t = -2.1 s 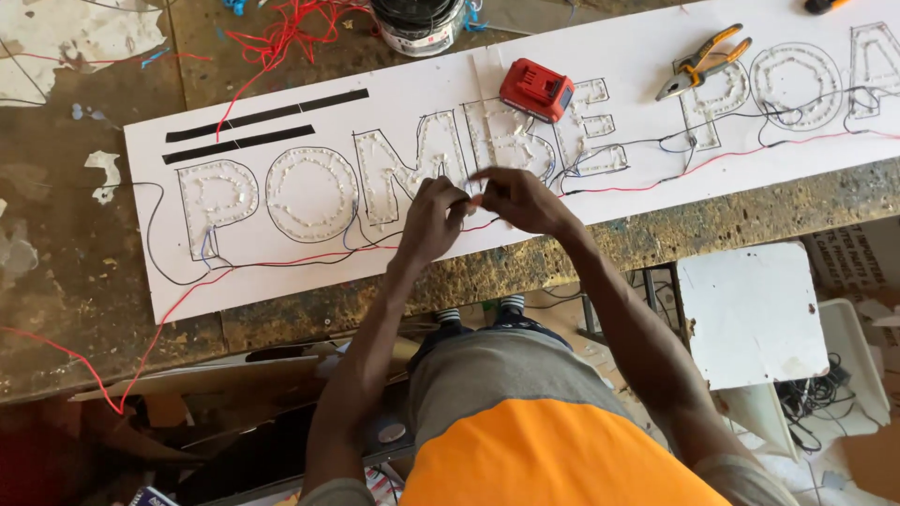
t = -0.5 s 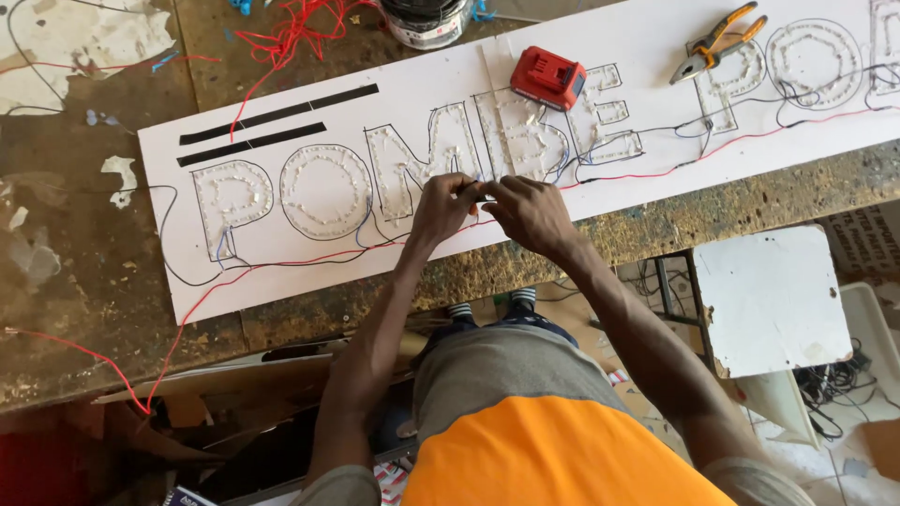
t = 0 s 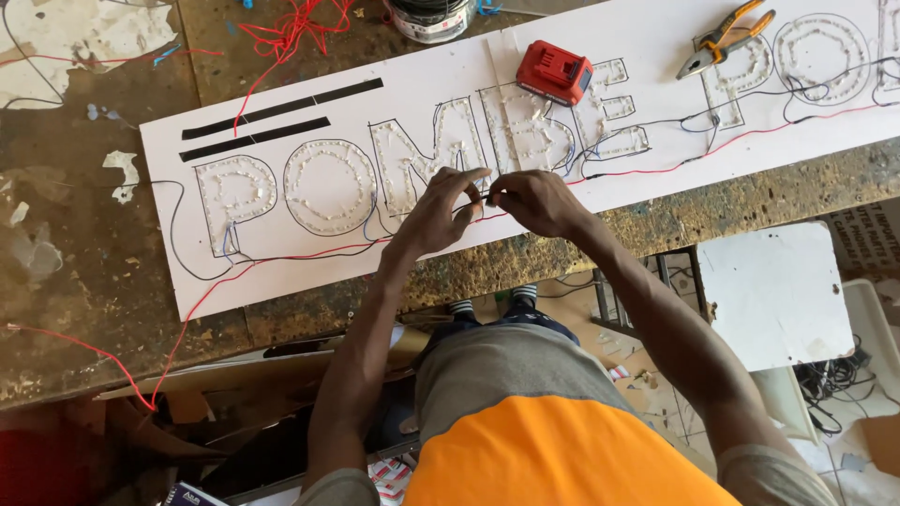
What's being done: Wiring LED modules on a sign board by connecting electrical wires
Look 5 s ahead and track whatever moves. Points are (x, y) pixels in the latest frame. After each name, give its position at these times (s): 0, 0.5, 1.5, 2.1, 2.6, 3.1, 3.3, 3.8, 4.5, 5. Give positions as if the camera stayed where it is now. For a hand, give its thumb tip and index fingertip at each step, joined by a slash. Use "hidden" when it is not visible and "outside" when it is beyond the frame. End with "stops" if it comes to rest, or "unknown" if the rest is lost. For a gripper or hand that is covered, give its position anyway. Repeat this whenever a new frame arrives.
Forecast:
black wire: (482, 197) (495, 196) (489, 191) (487, 193) (497, 203) (490, 193) (488, 194) (492, 191) (493, 190) (441, 206)
short piece of black tape: (487, 200) (498, 198) (491, 191) (489, 194) (498, 204) (491, 193) (491, 192) (492, 191) (490, 190) (439, 207)
left hand: (475, 209)/(487, 172) (489, 202)/(496, 201) (489, 210)/(488, 195) (478, 198)/(489, 192) (495, 206)/(497, 204) (485, 204)/(492, 203) (488, 201)/(492, 202) (482, 202)/(479, 204) (483, 195)/(475, 202) (428, 174)/(431, 165)
right hand: (495, 196)/(490, 196) (508, 199)/(503, 217) (500, 193)/(500, 212) (498, 197)/(493, 207) (503, 207)/(520, 230) (503, 200)/(505, 207) (500, 196)/(499, 201) (522, 182)/(521, 183) (530, 180)/(519, 175) (456, 195)/(455, 195)

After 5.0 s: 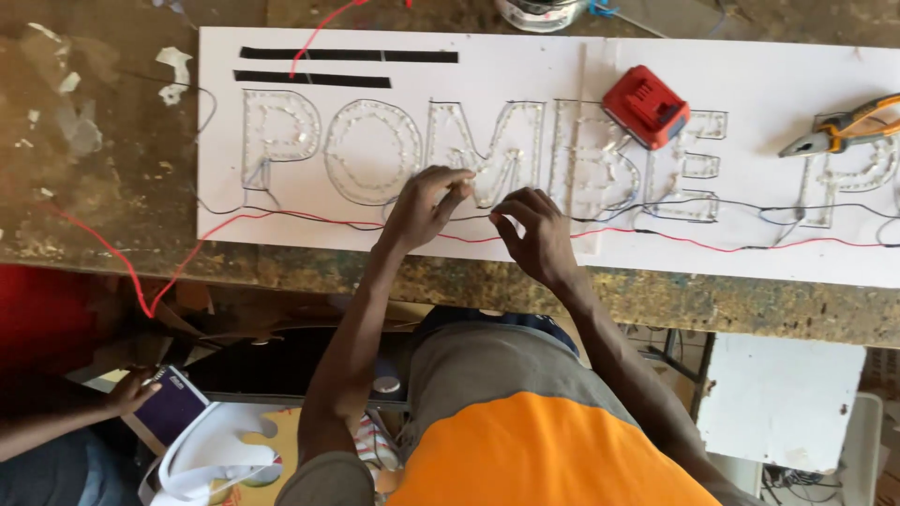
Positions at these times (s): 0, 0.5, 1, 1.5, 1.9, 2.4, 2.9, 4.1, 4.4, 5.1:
black wire: (475, 216) (446, 218) stops
short piece of black tape: (472, 216) (444, 218) stops
short piece of black tape: (420, 56) (420, 56) (429, 63) (451, 56) (453, 57) (444, 55) (443, 55) hidden hidden (379, 124)
left hand: (471, 188)/(478, 177) (419, 83)/(418, 76) (418, 86)/(417, 74) (449, 50)/(458, 38) (454, 62)/(453, 58) (456, 60)/(455, 54) (453, 57)/(451, 52) (442, 67)/(436, 57) (371, 38)/(380, 49) (387, 106)/(382, 96)
right hand: (493, 216)/(491, 216) (464, 68)/(465, 51) (469, 61)/(466, 62) (469, 57)/(459, 56) (471, 49)/(468, 42) (474, 48)/(469, 43) (473, 47)/(469, 42) (471, 47)/(467, 43) (471, 50)/(467, 45) (415, 78)/(392, 81)

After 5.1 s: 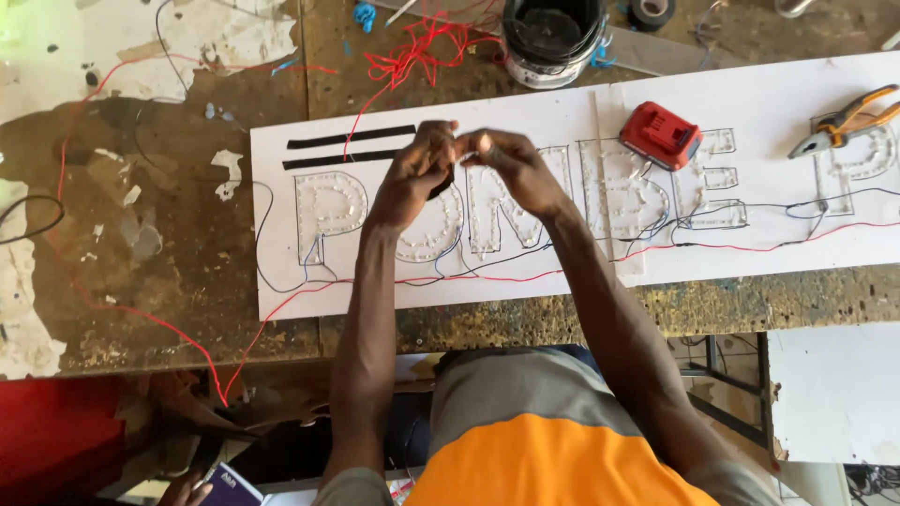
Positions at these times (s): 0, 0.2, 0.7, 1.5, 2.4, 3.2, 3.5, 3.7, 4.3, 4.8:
red wire: (495, 277) (495, 277) (495, 277) (565, 269) (554, 259) (552, 260) (552, 258) (554, 258) stops
short piece of black tape: (443, 183) (485, 188) (518, 224) (610, 259) (559, 280) (555, 268) (557, 268) (558, 267) (565, 268) (566, 269)
left hand: (451, 166)/(448, 158) (474, 174)/(471, 171) (514, 216)/(512, 216) (573, 288)/(561, 272) (550, 271)/(556, 257) (543, 270)/(549, 252) (543, 267)/(550, 251) (544, 268)/(550, 259) (547, 264)/(560, 260) (554, 265)/(560, 265)
right hand: (477, 139)/(452, 145) (488, 161)/(462, 174) (522, 215)/(510, 219) (622, 264)/(613, 246) (565, 279)/(564, 269) (560, 264)/(568, 264) (561, 266)/(569, 267) (562, 266)/(570, 267) (571, 280)/(556, 286) (565, 278)/(571, 261)

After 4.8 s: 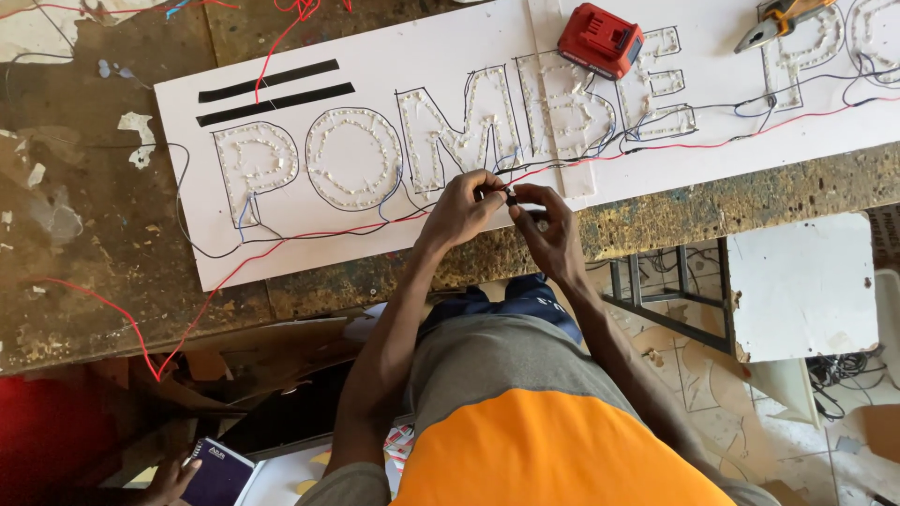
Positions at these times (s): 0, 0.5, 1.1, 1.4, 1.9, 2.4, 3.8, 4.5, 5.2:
red wire: (506, 186) (506, 186) (509, 186) (508, 186) (507, 185) (510, 184) (502, 173) (516, 176) (512, 159)
short piece of black tape: (510, 198) (511, 197) (512, 194) (508, 197) (508, 197) (509, 196) (509, 163) (516, 183) (523, 160)
left hand: (500, 197)/(506, 196) (506, 188)/(511, 194) (503, 192)/(508, 199) (505, 192)/(510, 199) (500, 193)/(504, 201) (495, 197)/(508, 196) (493, 185)/(505, 172) (512, 181)/(511, 189) (501, 182)/(496, 184)
right hand: (507, 206)/(514, 188) (508, 195)/(510, 194) (514, 196)/(514, 195) (513, 198)/(514, 200) (522, 205)/(519, 211) (566, 181)/(560, 181) (499, 161)/(499, 166) (521, 178)/(510, 128) (519, 152)/(514, 156)

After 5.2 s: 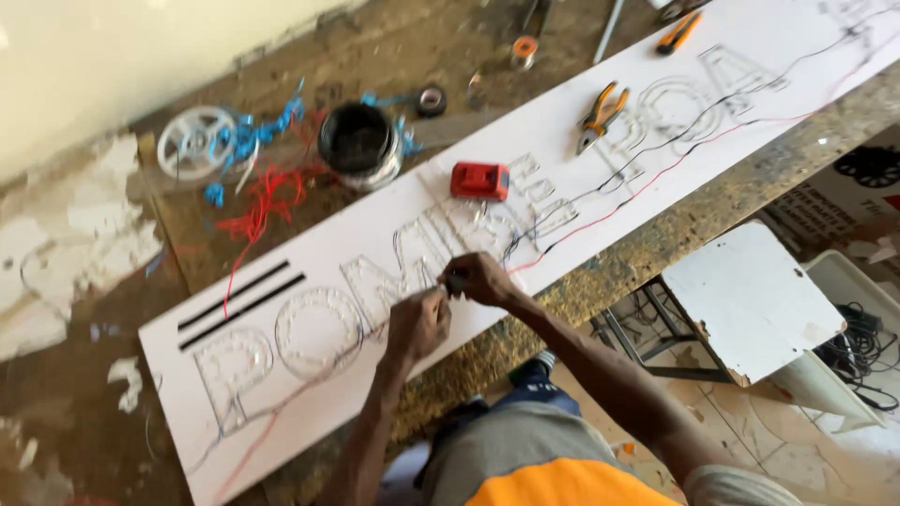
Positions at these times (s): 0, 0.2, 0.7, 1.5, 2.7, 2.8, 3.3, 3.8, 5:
short piece of black tape: (454, 284) (453, 280) (447, 283) (430, 286) (449, 310) (461, 314) (447, 293) (449, 284) (451, 303)
left hand: (445, 307)/(442, 310) (457, 296)/(446, 278) (445, 302)/(447, 301) (434, 283)/(438, 291) (453, 311)/(455, 308) (449, 305)/(457, 304) (446, 294)/(459, 293) (449, 298)/(442, 287) (444, 298)/(444, 293)
right hand: (447, 280)/(444, 284) (444, 276)/(443, 279) (451, 274)/(437, 265) (431, 294)/(434, 286) (460, 305)/(438, 264) (458, 301)/(438, 272) (446, 293)/(441, 295) (449, 284)/(436, 281) (449, 293)/(447, 293)

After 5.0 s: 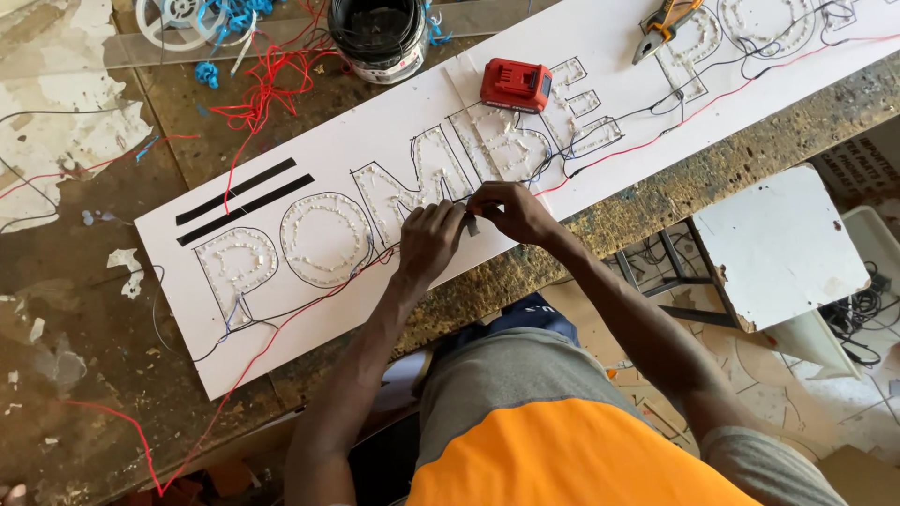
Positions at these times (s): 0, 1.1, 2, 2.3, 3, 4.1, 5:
red wire: (468, 212) (455, 225) stops
short piece of black tape: (471, 222) (459, 219) (460, 220) (459, 221) (462, 221) (453, 212) (456, 224)
left hand: (464, 215)/(464, 211) (449, 244)/(455, 213) (453, 211)/(449, 223) (454, 220)/(456, 227) (449, 216)/(457, 202) (451, 218)/(438, 201) (445, 232)/(451, 223)
right hand: (470, 211)/(467, 210) (466, 220)/(463, 221) (466, 222)/(466, 225) (466, 229)/(471, 219) (463, 213)/(467, 224) (467, 221)/(465, 223) (467, 221)/(462, 220)

